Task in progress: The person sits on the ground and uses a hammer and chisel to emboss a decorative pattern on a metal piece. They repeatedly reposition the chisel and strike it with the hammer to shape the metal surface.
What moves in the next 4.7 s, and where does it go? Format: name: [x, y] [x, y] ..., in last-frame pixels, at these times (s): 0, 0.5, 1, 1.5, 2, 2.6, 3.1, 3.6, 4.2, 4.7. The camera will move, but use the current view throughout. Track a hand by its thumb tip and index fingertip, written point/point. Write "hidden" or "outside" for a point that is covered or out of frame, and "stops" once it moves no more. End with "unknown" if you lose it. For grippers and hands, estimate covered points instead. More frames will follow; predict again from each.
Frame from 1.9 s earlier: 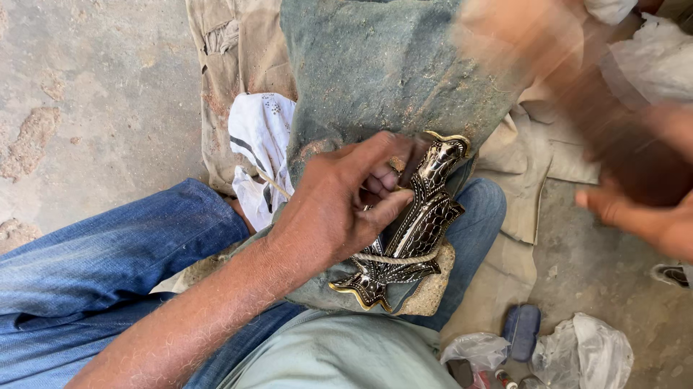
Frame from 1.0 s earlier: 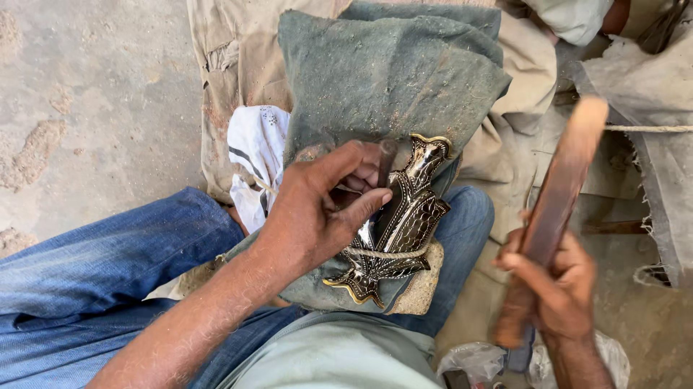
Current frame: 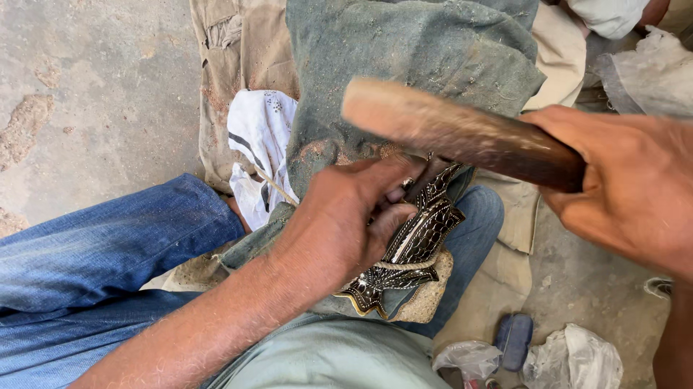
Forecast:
metal chisel: [424, 179] [454, 236] [457, 260] [437, 269] [455, 226] [444, 231] [417, 176] [412, 167] [371, 165] [351, 167]
wooden mallet stick: [468, 134] [562, 253] [598, 310] [510, 282] [595, 282] [593, 318] [543, 140] [551, 88] [468, 70] [468, 113]
left hand: [412, 214]/[424, 162] [425, 243]/[477, 222] [428, 253]/[467, 253] [427, 258]/[448, 261] [427, 243]/[479, 217] [429, 243]/[478, 227] [406, 201]/[428, 161] [403, 197]/[415, 148] [383, 197]/[370, 155] [369, 190]/[349, 162]
right hand: [537, 181]/[517, 142] [521, 274]/[542, 268] [511, 280]/[533, 281] [498, 278]/[516, 264] [492, 317]/[521, 288] [509, 300]/[530, 296] [565, 225]/[568, 192] [549, 178]/[533, 112] [531, 128]/[514, 78] [545, 135]/[518, 79]

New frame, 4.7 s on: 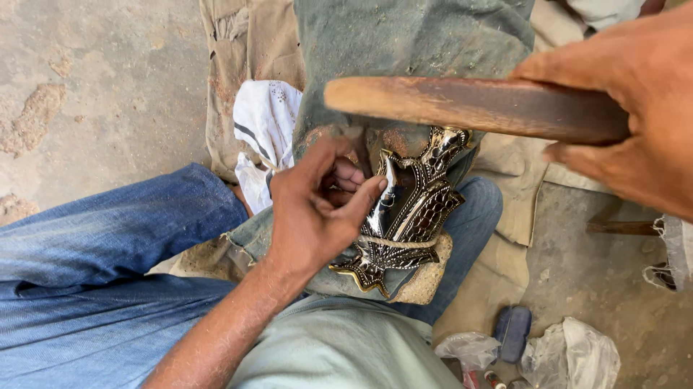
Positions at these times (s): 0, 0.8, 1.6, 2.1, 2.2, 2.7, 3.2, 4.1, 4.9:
metal chisel: [363, 157] [471, 204] [458, 212] [427, 155] [430, 151] [404, 142] [379, 143] [394, 147] [466, 189]
wooden mallet stick: [476, 108] [550, 247] [602, 257] [559, 96] [580, 86] [557, 41] [476, 60] [452, 82] [609, 233]
left hand: [380, 179]/[361, 152] [439, 219]/[490, 191] [435, 198]/[487, 201] [412, 183]/[436, 140] [409, 183]/[428, 136] [403, 178]/[400, 129] [398, 168]/[371, 134] [408, 176]/[393, 138] [440, 206]/[477, 173]
right hand: [551, 130]/[526, 76] [492, 286]/[512, 274] [504, 256]/[523, 250] [543, 198]/[572, 138] [544, 171]/[560, 113] [526, 113]/[515, 31] [563, 102]/[543, 20] [534, 112]/[512, 52] [526, 243]/[553, 227]

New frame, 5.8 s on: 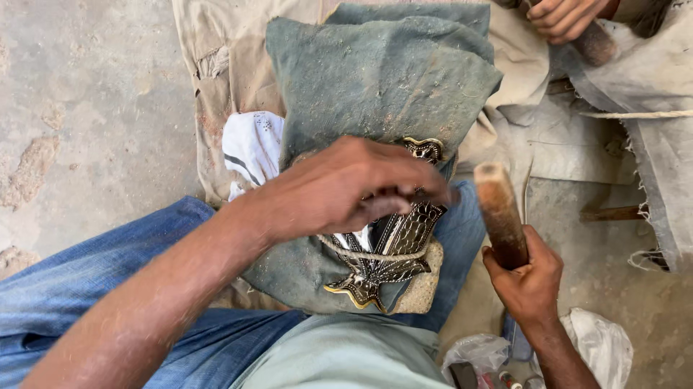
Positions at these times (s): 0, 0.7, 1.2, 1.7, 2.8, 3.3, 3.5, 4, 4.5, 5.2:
metal chisel: [428, 198] [365, 165] [395, 154] [402, 156] [462, 210] [456, 214] [454, 222] [395, 126] [352, 140] [376, 134]
wooden mallet stick: [501, 216] [501, 68] [477, 93] [503, 72] [525, 224] [577, 233] [540, 241] [596, 242] [418, 25] outside
left hand: [424, 207]/[450, 188] [384, 183]/[360, 163] [401, 188]/[389, 143] [410, 188]/[403, 139] [432, 190]/[479, 190] [428, 209]/[477, 200] [428, 213]/[478, 211] [400, 165]/[413, 116] [375, 161]/[349, 146] [384, 169]/[371, 130]
right hand: [492, 248]/[506, 239] [574, 123]/[572, 70] [561, 133]/[531, 94] [553, 138]/[543, 88] [510, 245]/[529, 235] [526, 241]/[544, 237] [529, 245]/[551, 243] [516, 226]/[539, 228] [544, 105]/[531, 55] [526, 71]/[529, 23]

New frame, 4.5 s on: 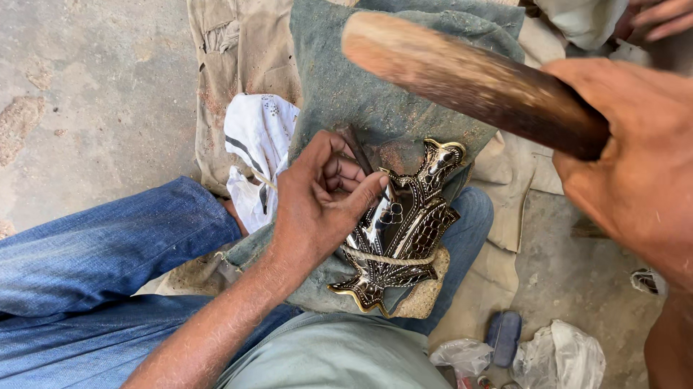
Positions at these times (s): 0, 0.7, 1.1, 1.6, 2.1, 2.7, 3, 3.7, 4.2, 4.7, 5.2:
metal chisel: [361, 156] [385, 151] [425, 170] [447, 201] [440, 225] [404, 153] [384, 146] [371, 149] [332, 175] [374, 280] [418, 307]
wooden mallet stick: [474, 84] [622, 47] [642, 177] [602, 256] [576, 267] [576, 92] [486, 75] [490, 100] [475, 68] [432, 318] [432, 318]
engraved black and brass vase: [403, 229] [403, 229] [403, 229] [403, 229] [403, 229] [403, 229] [403, 229] [403, 229] [403, 229] [403, 229] [421, 223]
grey-green cloth: [384, 108] [384, 108] [384, 108] [384, 108] [384, 108] [384, 108] [384, 108] [384, 108] [384, 108] [384, 108] [399, 109]
left hand: [382, 178]/[357, 161] [392, 186]/[381, 147] [419, 195]/[440, 152] [424, 225]/[465, 192] [419, 236]/[466, 214] [397, 187]/[408, 143] [389, 181]/[378, 146] [385, 182]/[367, 150] [360, 190]/[337, 179] [372, 295]/[370, 276] [407, 320]/[399, 304]
right hand: [557, 136]/[548, 86] [540, 99]/[545, 52] [570, 206]/[611, 151] [518, 294]/[541, 273] [511, 277]/[535, 262] [563, 170]/[567, 144] [532, 120]/[511, 70] [530, 108]/[521, 49] [552, 139]/[550, 85] [449, 283]/[457, 257] [407, 20]/outside

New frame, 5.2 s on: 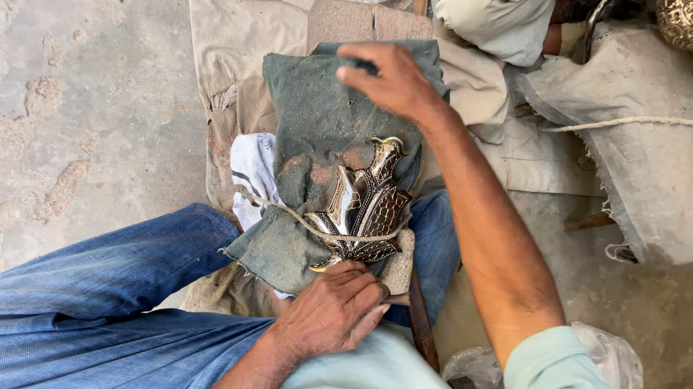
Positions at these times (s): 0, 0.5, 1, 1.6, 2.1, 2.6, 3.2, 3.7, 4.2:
metal chisel: [392, 299] [386, 296] [331, 208] [304, 195] [314, 245] [325, 297] [320, 249] [337, 287] [373, 329]
wooden mallet stick: [422, 322] [422, 322] [422, 322] [422, 322] [422, 322] [422, 322] [426, 310] [445, 285] [445, 276]
engraved black and brass vase: [364, 211] [363, 218] [370, 217] [362, 203] [366, 189] [364, 207] [362, 201] [364, 198] [368, 192]
thin rope: [338, 238] [338, 238] [338, 238] [338, 238] [338, 238] [338, 238] [331, 227] [353, 232] [365, 219]
left hand: [383, 313]/[374, 299] [375, 311]/[372, 296] [330, 223]/[329, 208] [310, 208]/[312, 190] [322, 268]/[348, 241] [329, 293]/[347, 260] [322, 291]/[339, 251] [334, 296]/[352, 249] [353, 351]/[373, 334]
right hand: [342, 73]/[340, 48] [378, 87]/[368, 70] [404, 228]/[413, 203] [391, 218]/[406, 187] [369, 299]/[363, 286] [428, 303]/[419, 288] [404, 309]/[424, 258] [424, 292]/[435, 266] [432, 281]/[434, 266]

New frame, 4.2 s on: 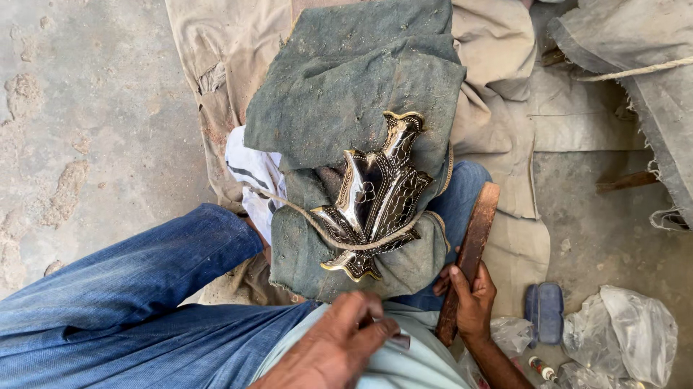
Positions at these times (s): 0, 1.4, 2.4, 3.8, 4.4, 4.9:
metal chisel: [392, 334] [347, 230] [387, 224] [286, 183] [305, 179] [331, 149]
wooden mallet stick: [468, 263] [508, 206] [491, 223] [527, 274] [479, 246] [574, 184]
left hand: [372, 358]/[392, 339] [370, 236]/[352, 219] [387, 243]/[392, 213] [309, 208]/[303, 191] [320, 204]/[312, 189] [346, 173]/[336, 138]
right hand: [454, 268]/[456, 251] [503, 261]/[515, 224] [539, 250]/[544, 210] [461, 285]/[473, 271] [460, 252]/[460, 245] [491, 238]/[517, 202]

